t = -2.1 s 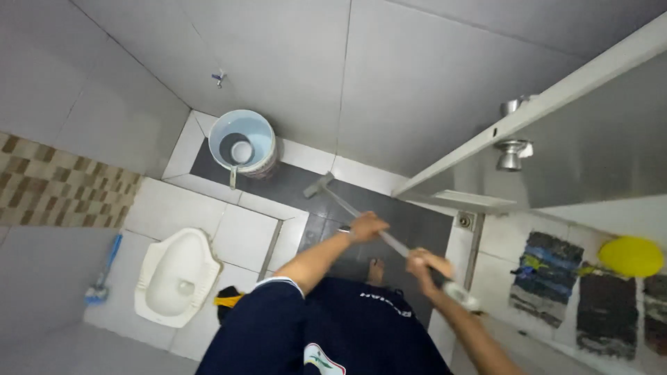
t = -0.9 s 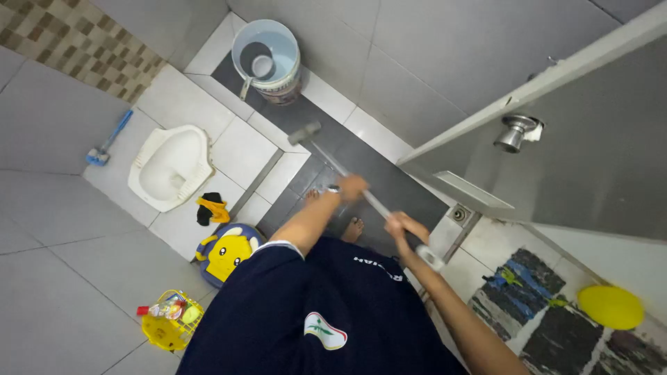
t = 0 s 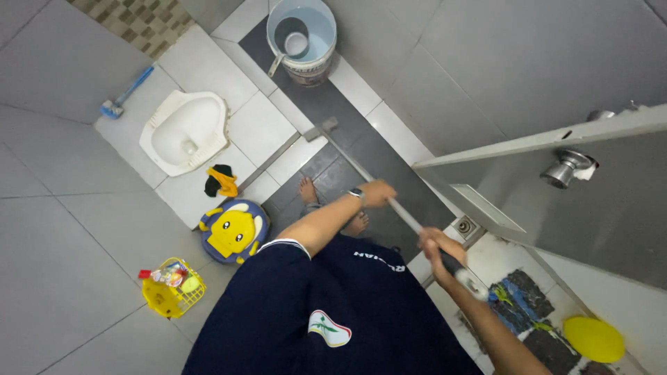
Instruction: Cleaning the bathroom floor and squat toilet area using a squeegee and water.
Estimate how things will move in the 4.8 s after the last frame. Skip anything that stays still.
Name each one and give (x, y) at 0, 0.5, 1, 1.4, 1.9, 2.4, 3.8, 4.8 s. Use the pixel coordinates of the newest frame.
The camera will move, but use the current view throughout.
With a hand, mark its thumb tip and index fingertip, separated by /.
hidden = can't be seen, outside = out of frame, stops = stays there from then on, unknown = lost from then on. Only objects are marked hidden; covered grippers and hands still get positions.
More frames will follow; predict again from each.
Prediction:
long-handled grey floor brush: (386, 198) (340, 157) (310, 135) (283, 119) (284, 162) (303, 208) (283, 185) (310, 232)
left hand: (387, 199)/(387, 198) (349, 168)/(351, 166) (331, 159)/(330, 158) (316, 146)/(317, 145) (331, 186)/(326, 186) (331, 210)/(327, 210) (303, 184)/(305, 181) (339, 226)/(334, 226)
right hand: (426, 237)/(420, 241) (368, 186)/(366, 203) (321, 164)/(328, 181) (289, 148)/(299, 171) (328, 217)/(343, 244) (338, 277)/(344, 285) (305, 239)/(313, 247) (352, 308)/(362, 315)

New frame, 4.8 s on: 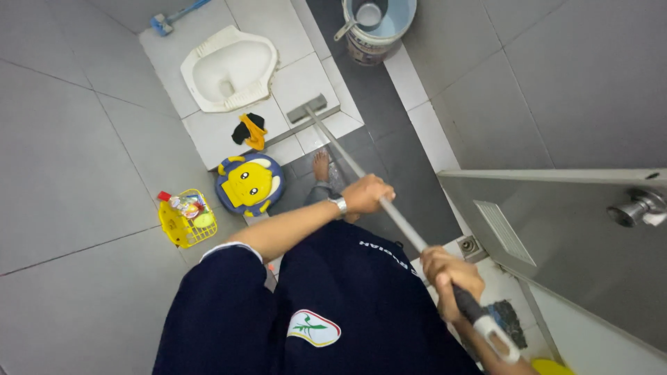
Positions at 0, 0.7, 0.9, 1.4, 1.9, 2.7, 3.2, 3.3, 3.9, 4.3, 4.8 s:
long-handled grey floor brush: (375, 193) (369, 197) (351, 166) (334, 186) (268, 211) (313, 189) (327, 197) (314, 190) (328, 195) (352, 192) (416, 200)
black and yellow cloth: (250, 130) (250, 130) (250, 130) (250, 130) (183, 180) (211, 160) stops
left hand: (388, 199)/(383, 197) (384, 200)/(378, 200) (367, 171)/(363, 170) (355, 185)/(345, 187) (292, 200)/(284, 205) (334, 186)/(330, 185) (347, 190)/(345, 190) (333, 185)/(333, 184) (347, 187)/(345, 186) (366, 191)/(368, 186) (433, 210)/(421, 208)
right hand: (438, 270)/(435, 281) (424, 273)/(420, 284) (391, 231)/(390, 239) (368, 263)/(375, 274) (300, 271)/(315, 276) (359, 248)/(368, 257) (390, 251)/(402, 263) (366, 241)/(380, 251) (387, 247)/(397, 259) (426, 242)/(429, 255) (495, 314)/(486, 320)

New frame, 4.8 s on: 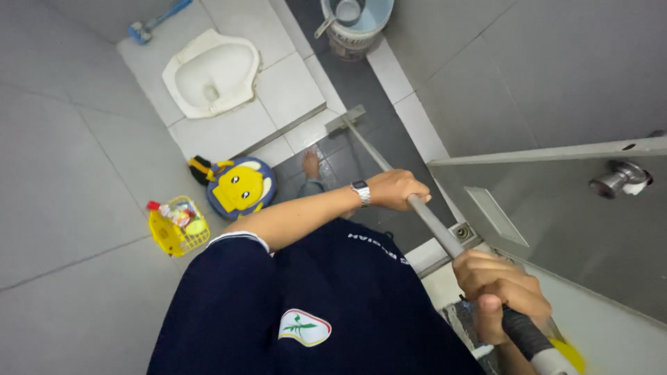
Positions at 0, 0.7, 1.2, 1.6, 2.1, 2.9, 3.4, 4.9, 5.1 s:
long-handled grey floor brush: (404, 190) (318, 84) (294, 22) outside outside outside outside outside outside
left hand: (424, 199)/(411, 198) (334, 102)/(332, 101) (314, 65)/(321, 61) (286, 26)/(289, 27) outside outside (267, 4)/(267, 5) outside (267, 25)/(268, 26)
right hand: (483, 294)/(477, 301) (345, 112)/(347, 132) (316, 15)/(321, 51) outside outside outside outside outside outside

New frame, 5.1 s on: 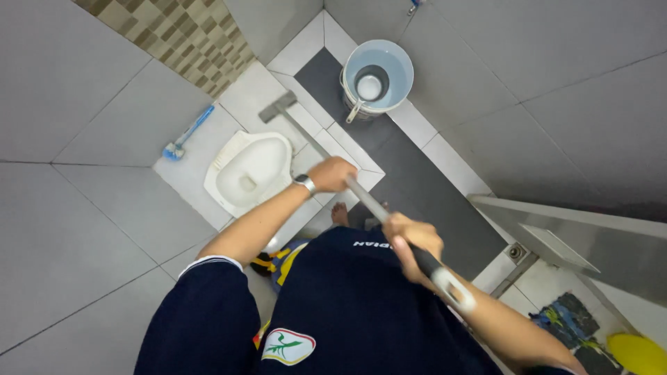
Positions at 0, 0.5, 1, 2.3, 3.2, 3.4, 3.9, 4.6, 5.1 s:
long-handled grey floor brush: (344, 177) (337, 143) (408, 100) (396, 67) (403, 53) (411, 52) (389, 20) outside outside
left hand: (347, 179)/(347, 178) (340, 152)/(342, 150) (403, 116)/(410, 110) (387, 98)/(393, 93) (392, 82)/(392, 79) (403, 87)/(402, 83) (383, 54)/(379, 52) (400, 31)/(398, 24) (399, 23)/(403, 17)
right hand: (393, 232)/(396, 245) (391, 191)/(392, 205) (486, 121)/(486, 141) (452, 55)/(455, 69) (465, 37)/(465, 53) (481, 31)/(480, 46) outside/(445, 11) outside outside

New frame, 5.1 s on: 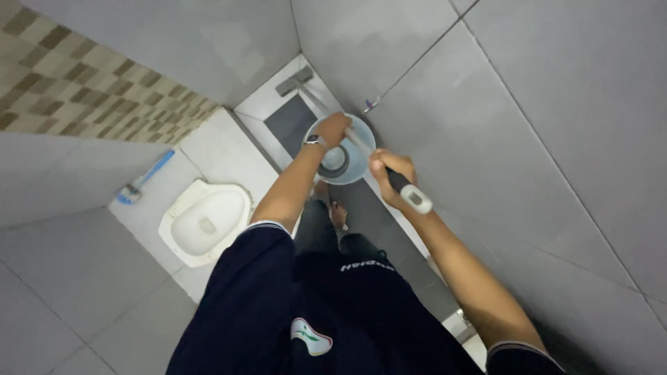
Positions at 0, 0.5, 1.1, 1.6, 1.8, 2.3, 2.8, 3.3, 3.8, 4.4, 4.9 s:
long-handled grey floor brush: (342, 127) (362, 127) (354, 127) (362, 124) (358, 119) (367, 124) (341, 127) (336, 133) (313, 160) (258, 177) (224, 204)
left hand: (345, 134)/(349, 129) (368, 141)/(370, 135) (361, 139)/(365, 133) (367, 136)/(368, 133) (360, 132)/(363, 126) (370, 137)/(371, 129) (345, 132)/(346, 127) (344, 135)/(343, 132) (335, 141)/(329, 141) (282, 158)/(281, 152) (259, 174)/(257, 177)
right hand: (374, 163)/(377, 175) (406, 153)/(417, 173) (401, 145)/(407, 168) (406, 137)/(413, 162) (403, 138)/(411, 155) (427, 141)/(430, 162) (388, 161)/(392, 171) (395, 160)/(398, 170) (406, 172)/(426, 178) (304, 180)/(333, 184) (254, 246)/(281, 243)

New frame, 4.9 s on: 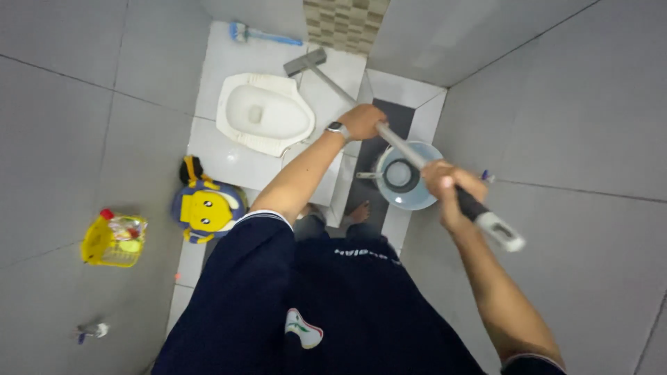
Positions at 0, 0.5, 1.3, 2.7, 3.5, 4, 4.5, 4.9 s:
long-handled grey floor brush: (375, 123) (355, 99) (337, 53) (307, 85) (275, 94) (277, 102) (282, 112) (277, 115)
left hand: (386, 130)/(379, 130) (370, 106)/(361, 109) (349, 63)/(342, 67) (308, 96)/(307, 91) (277, 100)/(279, 100) (279, 107)/(278, 106) (285, 120)/(285, 116) (280, 117)/(279, 117)
right hand: (445, 177)/(442, 195) (425, 133)/(427, 155) (369, 50)/(382, 68) (339, 86)/(348, 99) (297, 90)/(306, 102) (295, 97)/(312, 107) (302, 111)/(312, 118) (294, 113)/(308, 118)

